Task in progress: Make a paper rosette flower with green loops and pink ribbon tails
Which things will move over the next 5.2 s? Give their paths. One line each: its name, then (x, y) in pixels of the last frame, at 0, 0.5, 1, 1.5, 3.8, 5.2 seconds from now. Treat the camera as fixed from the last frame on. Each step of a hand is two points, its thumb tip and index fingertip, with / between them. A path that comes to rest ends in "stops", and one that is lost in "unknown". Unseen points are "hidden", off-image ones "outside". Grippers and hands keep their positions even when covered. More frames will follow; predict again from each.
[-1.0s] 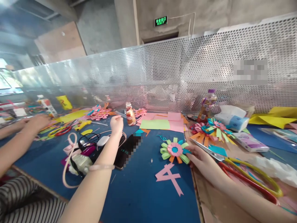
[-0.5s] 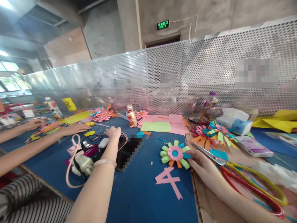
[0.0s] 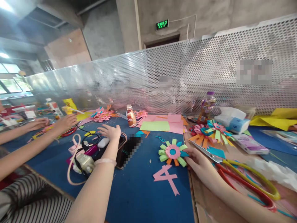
left hand: (118, 125)/(102, 125) (119, 122)/(101, 124) (122, 125)/(120, 124) (122, 123)/(124, 127) (118, 140)/(112, 142) unknown

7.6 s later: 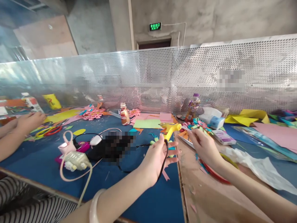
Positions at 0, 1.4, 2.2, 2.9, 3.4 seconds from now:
yellow hot glue gun: (171, 129) (198, 145) (180, 165) (186, 155) (187, 162)
pink paper ribbon strip: (154, 163) (154, 163) (150, 166) (149, 161) (148, 161)
left hand: (163, 134)/(172, 140) (148, 185)/(155, 162) (141, 201)/(152, 172) (160, 196)/(165, 166) (161, 191)/(163, 165)
right hand: (188, 133)/(190, 140) (193, 150)/(185, 156) (176, 171)/(176, 177) (183, 162)/(188, 170) (188, 173)/(189, 176)

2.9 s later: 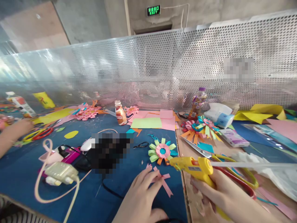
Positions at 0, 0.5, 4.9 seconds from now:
yellow hot glue gun: (194, 168) (193, 175) (190, 170)
pink paper ribbon strip: (148, 168) (147, 168) (146, 177)
left hand: (161, 217)/(167, 178) (162, 209)/(164, 177) (156, 187)/(159, 186)
right hand: (189, 179)/(196, 189) (196, 191)/(198, 196) (197, 177)/(194, 167)

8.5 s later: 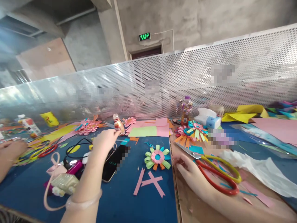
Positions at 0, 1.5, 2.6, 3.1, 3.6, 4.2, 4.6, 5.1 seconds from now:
paper rosette with green loops: (157, 157) (159, 156) (159, 151) (162, 155) stops
pink paper ribbon strip: (152, 181) (152, 179) (162, 177) (162, 171) (163, 175) (163, 175) (163, 176) (164, 178)
right hand: (178, 163)/(173, 160) (149, 212)/(150, 190) (158, 203)/(158, 186) (169, 190)/(162, 186) (176, 193)/(164, 188) (172, 195)/(165, 184) (172, 197)/(164, 186) (172, 197)/(164, 185)

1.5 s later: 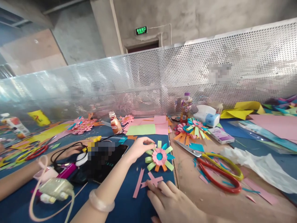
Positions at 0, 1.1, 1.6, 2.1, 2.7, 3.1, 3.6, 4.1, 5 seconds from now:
paper rosette with green loops: (160, 157) (158, 149) (161, 151) (160, 152) (161, 153) (160, 152) (160, 153) (159, 154) (157, 153)
pink paper ribbon strip: (153, 181) (164, 179) (163, 172) (163, 176) (164, 176) (164, 177) (164, 178) (165, 179) (165, 181)
left hand: (156, 146)/(155, 145) (155, 142)/(154, 142) (159, 146)/(158, 146) (159, 148)/(158, 147) (158, 149)/(157, 147) (163, 160)/(164, 161) (163, 163)/(165, 165) (163, 163)/(164, 168) (161, 151)/(158, 154)
right hand: (150, 217)/(150, 193) (160, 208)/(159, 189) (171, 193)/(163, 188) (178, 195)/(165, 189) (174, 197)/(165, 186) (174, 200)/(165, 187) (174, 200)/(165, 187) (175, 201)/(165, 189) (182, 172)/(172, 162)

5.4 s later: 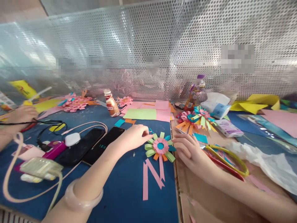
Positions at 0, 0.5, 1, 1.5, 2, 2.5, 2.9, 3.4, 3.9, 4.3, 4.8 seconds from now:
paper rosette with green loops: (160, 146) (160, 146) (160, 148) (164, 133) (162, 121) (159, 125) (156, 124) (162, 131) stops
pink paper ribbon strip: (161, 168) (161, 168) (161, 168) (163, 153) (159, 141) (166, 113) (160, 109) (172, 115) stops
left hand: (154, 136)/(146, 140) (153, 140)/(142, 144) (149, 129)/(142, 137) (160, 131)/(156, 120) (157, 120)/(154, 115) (145, 111)/(155, 120) (156, 123)/(152, 119) (162, 128)/(156, 117) stops
right hand: (180, 150)/(172, 146) (161, 139)/(165, 136) (160, 140)/(163, 139) (165, 124)/(168, 124) (168, 121)/(168, 112) (169, 131)/(161, 131) (172, 138)/(160, 128) (168, 123)/(161, 124) (166, 125)/(160, 121) stops

